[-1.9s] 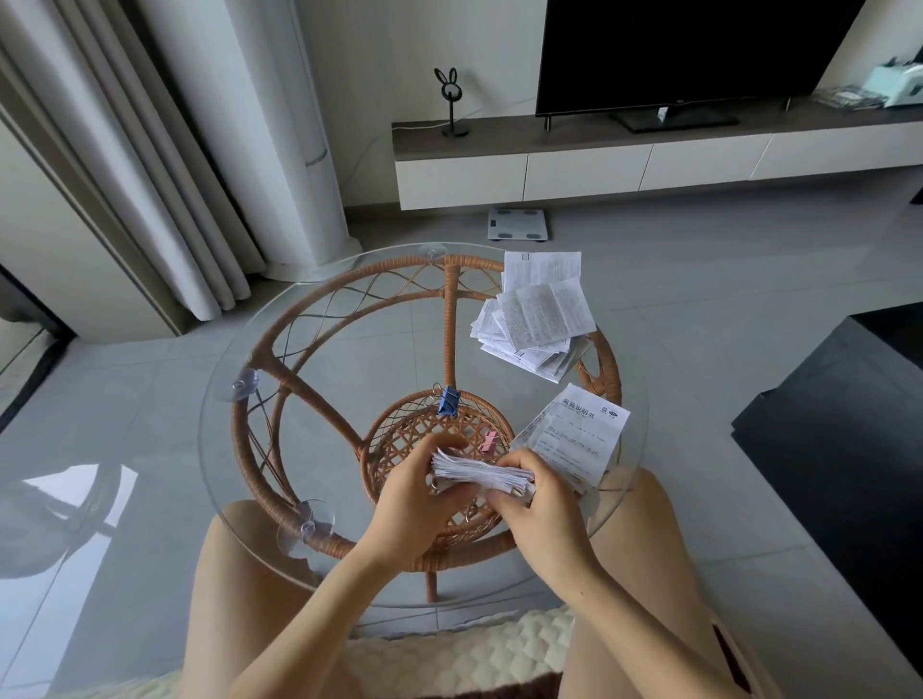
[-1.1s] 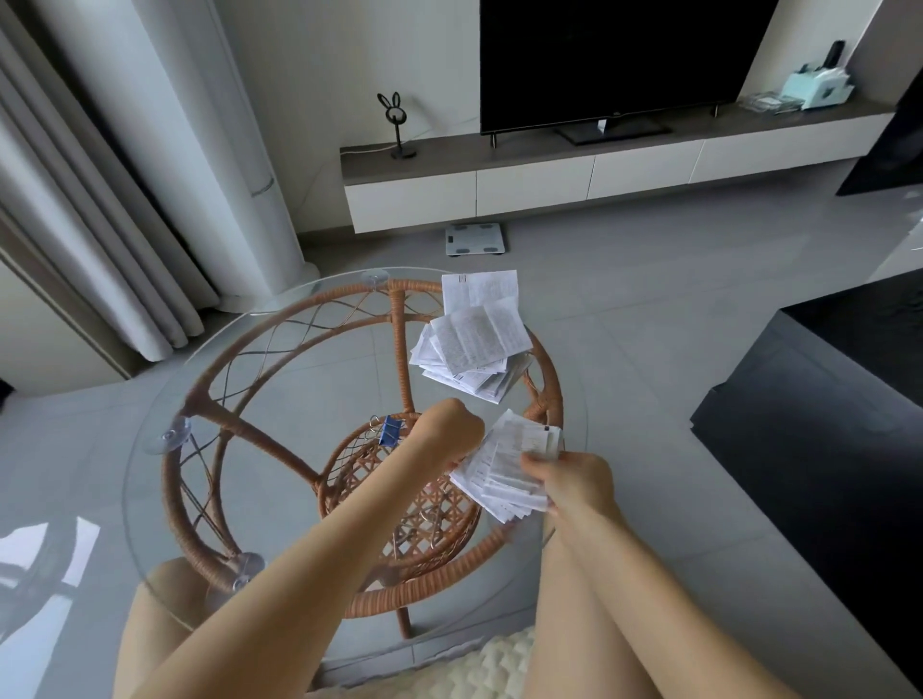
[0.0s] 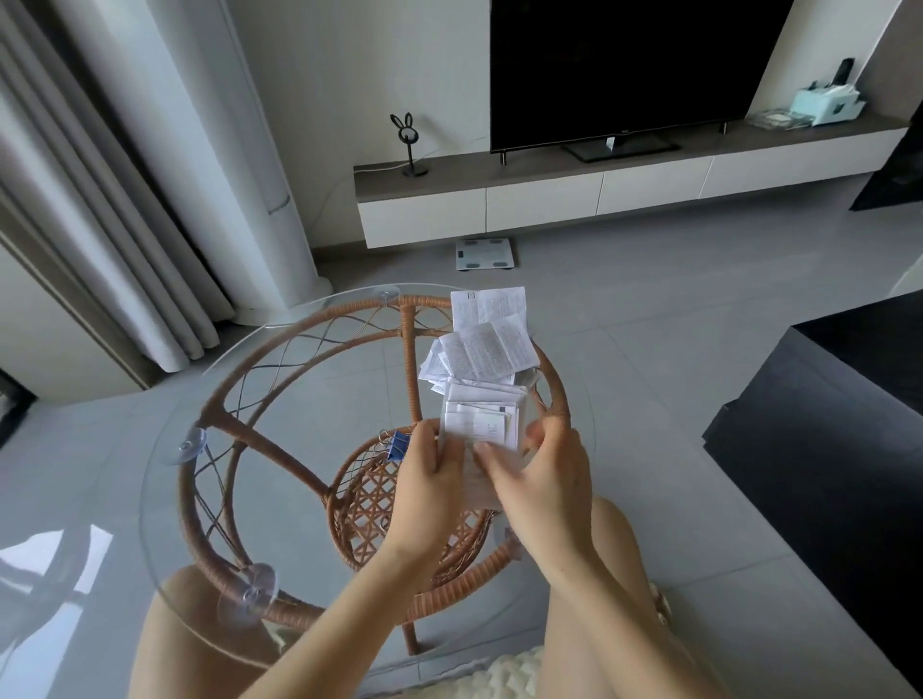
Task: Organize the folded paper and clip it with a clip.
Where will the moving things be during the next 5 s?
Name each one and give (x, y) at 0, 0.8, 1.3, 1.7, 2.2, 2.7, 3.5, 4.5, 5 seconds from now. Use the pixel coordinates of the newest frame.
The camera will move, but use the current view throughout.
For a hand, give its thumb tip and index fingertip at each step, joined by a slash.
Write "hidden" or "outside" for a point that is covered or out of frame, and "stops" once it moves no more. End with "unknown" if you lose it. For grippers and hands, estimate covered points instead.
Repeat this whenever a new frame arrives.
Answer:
stack of small folded papers: (480, 432) (360, 508) (337, 545) (350, 545) (361, 527) (359, 546) (336, 525) (355, 545) (368, 540)
left hand: (452, 436)/(462, 446) (375, 540)/(348, 474) (371, 540)/(348, 480) (379, 558)/(343, 495) (359, 550)/(326, 516) (352, 552)/(336, 507) (356, 514)/(340, 471) (318, 473)/(353, 481) (327, 469)/(369, 480)
right hand: (483, 438)/(522, 425) (372, 514)/(341, 503) (367, 527)/(361, 524) (373, 540)/(366, 519) (381, 534)/(377, 509) (375, 523)/(371, 507) (373, 480)/(364, 442) (374, 502)/(361, 446) (378, 497)/(376, 440)

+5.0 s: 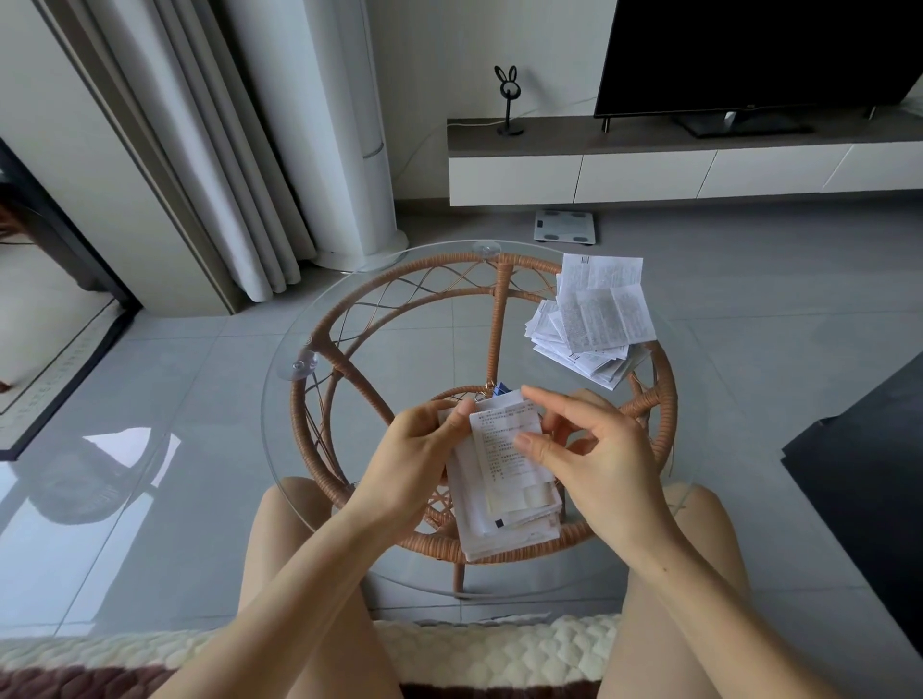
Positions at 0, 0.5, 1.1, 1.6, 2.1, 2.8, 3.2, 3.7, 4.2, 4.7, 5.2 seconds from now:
stack of small folded papers: (502, 476) (507, 478) (522, 478) (531, 468) (520, 485) (519, 529) (491, 501) (456, 472) (451, 463) (457, 477) (461, 508)
blue binder clip: (500, 389) (500, 389) (500, 389) (500, 389) (500, 389) (500, 389) (500, 389) (495, 403) (484, 407) (473, 411) (481, 443)
left hand: (471, 401)/(502, 419) (470, 394)/(500, 412) (500, 426)/(518, 421) (508, 411)/(517, 428) (490, 415)/(518, 435) (535, 489)/(512, 479) (498, 454)/(481, 447) (459, 411)/(449, 426) (450, 410)/(448, 419) (455, 413)/(455, 427) (473, 444)/(469, 455)
right hand: (512, 438)/(520, 381) (511, 434)/(536, 415) (525, 429)/(543, 395) (538, 402)/(557, 397) (529, 422)/(557, 422) (506, 461)/(518, 411) (488, 478)/(505, 478) (473, 371)/(508, 386) (496, 354)/(528, 350) (475, 401)/(479, 391) (480, 431)/(475, 434)

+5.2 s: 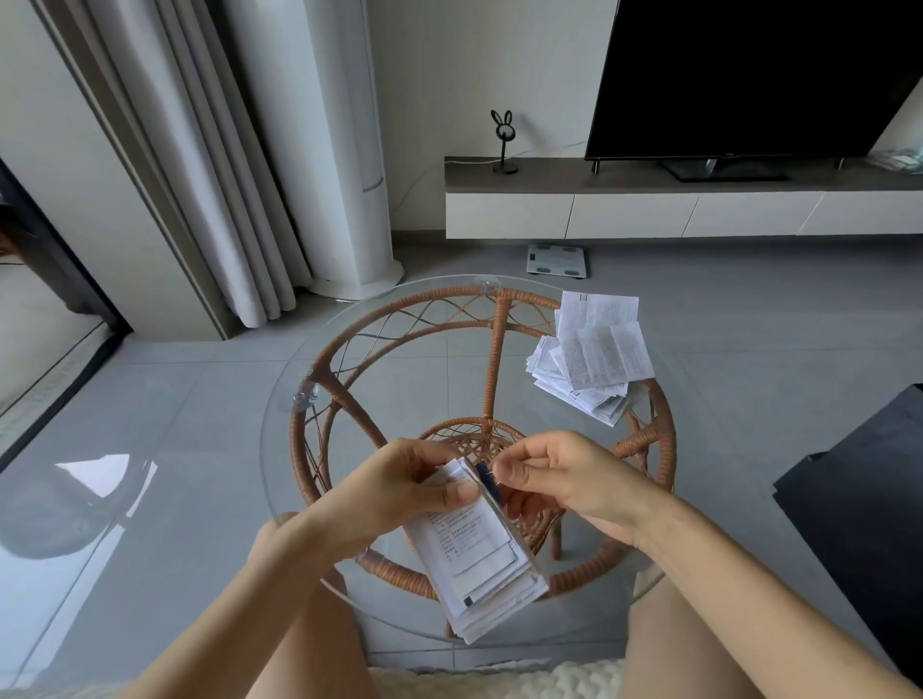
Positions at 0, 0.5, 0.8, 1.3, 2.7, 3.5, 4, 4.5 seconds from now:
stack of small folded papers: (472, 551) (483, 549) (486, 567) (504, 573) (489, 475) (499, 468) (478, 371) (441, 328)
blue binder clip: (489, 481) (508, 459) (509, 484) (529, 494) (532, 443) (525, 457) (494, 343) (443, 312)
left hand: (485, 484)/(478, 495) (485, 478)/(483, 488) (501, 492)/(491, 504) (516, 500)/(509, 504) (507, 429)/(516, 453) (522, 477)/(502, 443) (474, 387)/(463, 361) (443, 334)/(428, 332)
right hand: (490, 470)/(482, 472) (524, 456)/(515, 465) (521, 477)/(520, 483) (533, 483)/(538, 491) (506, 484)/(518, 491) (509, 477)/(491, 424) (517, 361)/(531, 329) (612, 367)/(612, 339)

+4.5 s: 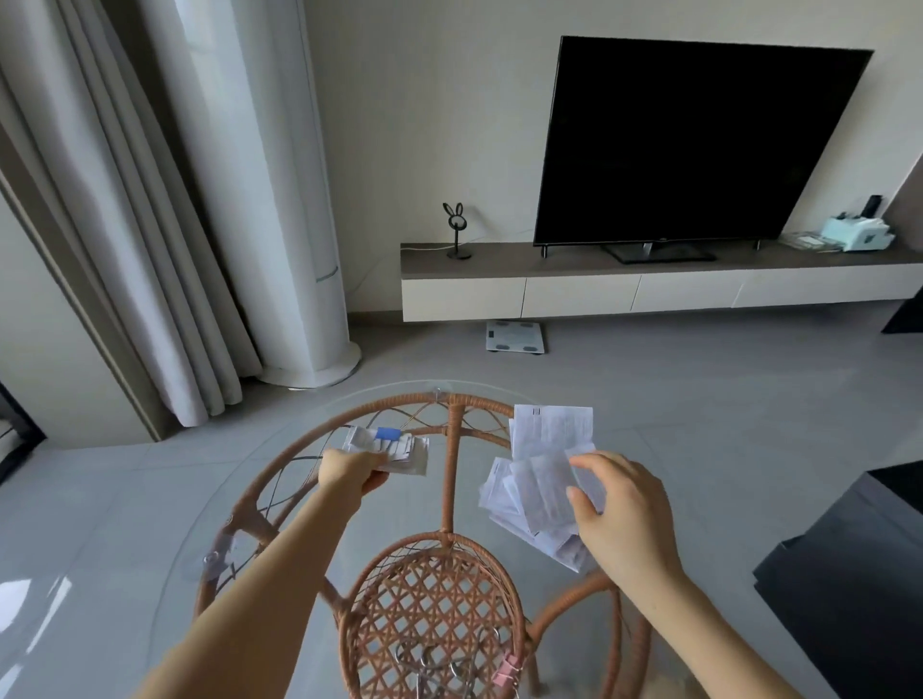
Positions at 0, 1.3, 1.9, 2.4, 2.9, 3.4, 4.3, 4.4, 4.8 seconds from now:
stack of larger folded papers: (537, 504) (537, 504) (548, 509) (537, 515) (536, 509) (553, 511) (428, 556) (365, 607) (339, 654)
single folded printed sheet: (552, 428) (552, 428) (553, 432) (548, 472) (529, 501) hidden hidden hidden hidden
left hand: (389, 458)/(374, 453) (472, 420)/(486, 459) (521, 492)/(492, 460) (503, 488)/(497, 471) (537, 453)/(508, 463) (529, 494)/(493, 479) (407, 541)/(382, 471) (342, 558)/(334, 496) (334, 573)/(302, 540)
right hand: (571, 505)/(568, 473) (589, 471)/(591, 472) (578, 429)/(605, 391) (585, 501)/(576, 513) (568, 567)/(562, 543) (557, 500)/(591, 476) (456, 549)/(445, 510) (405, 587)/(394, 542) (382, 647)/(371, 561)

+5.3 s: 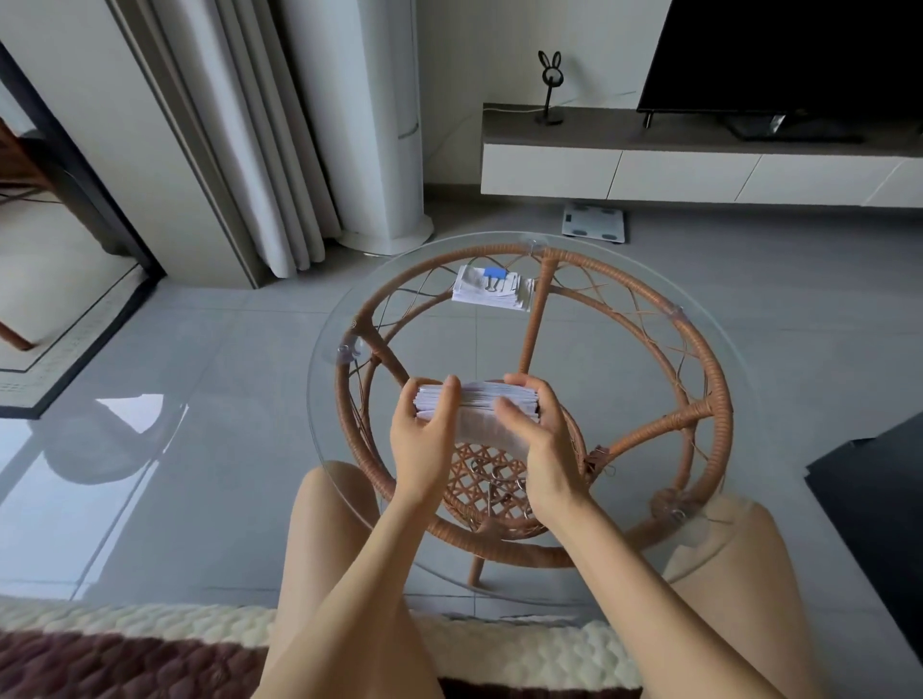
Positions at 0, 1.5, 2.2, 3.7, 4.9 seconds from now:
stack of larger folded papers: (479, 412) (495, 402) (533, 452) (539, 453) (564, 481)
pink binder clip: (596, 460) hidden hidden (585, 393) (580, 443)
left hand: (456, 376)/(457, 387) (489, 396)/(461, 381) (512, 427)/(495, 393) (536, 414)/(541, 402) (555, 448)/(534, 454)
right hand: (494, 395)/(504, 376) (491, 426)/(520, 397) (547, 442)/(558, 445) (596, 390)/(601, 393) (617, 453)/(595, 445)

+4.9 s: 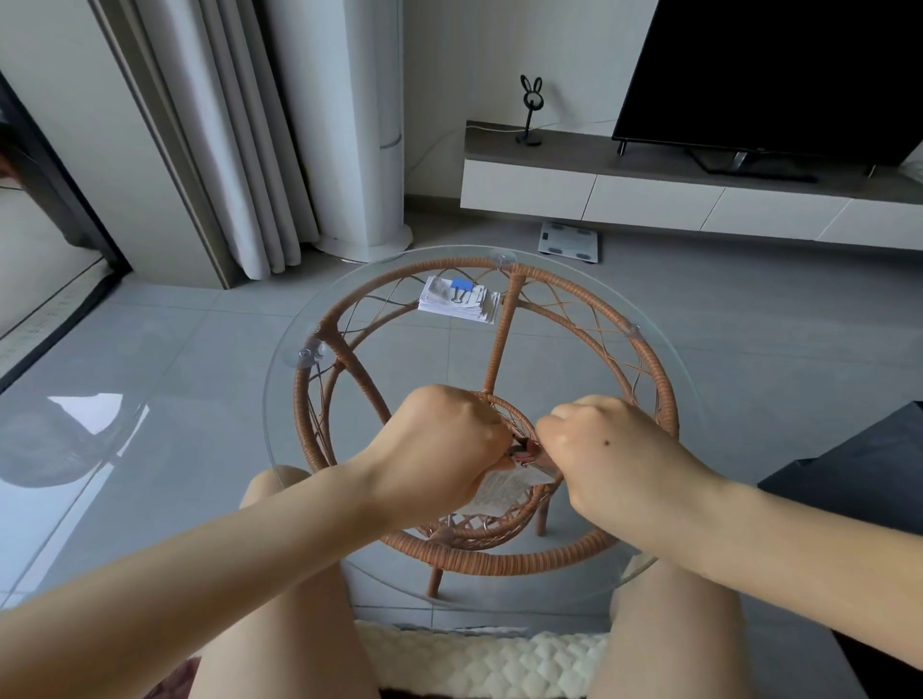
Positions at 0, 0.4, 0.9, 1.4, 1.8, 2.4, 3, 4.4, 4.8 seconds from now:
stack of larger folded papers: (502, 487) (508, 511) (503, 471) (510, 512) (531, 534) (540, 414) (535, 429) (560, 476) (543, 439)
pink binder clip: (525, 451) (545, 472) (551, 415) (565, 454) (576, 477) (604, 435) (598, 428) (581, 437) (550, 376)
left hand: (502, 456)/(480, 461) (500, 472)/(495, 480) (549, 419)/(535, 407) (548, 453)/(536, 448) (572, 466)/(563, 465) (560, 445)/(552, 379) (506, 447)/(545, 414) (560, 465)/(547, 447) (538, 399)/(547, 408)
right hand: (557, 461)/(536, 453) (553, 449)/(532, 457) (530, 406)/(546, 425) (530, 427)/(548, 453) (549, 448)/(581, 473) (598, 439)/(603, 424) (604, 439)/(616, 402) (573, 441)/(569, 443) (588, 413)/(561, 413)

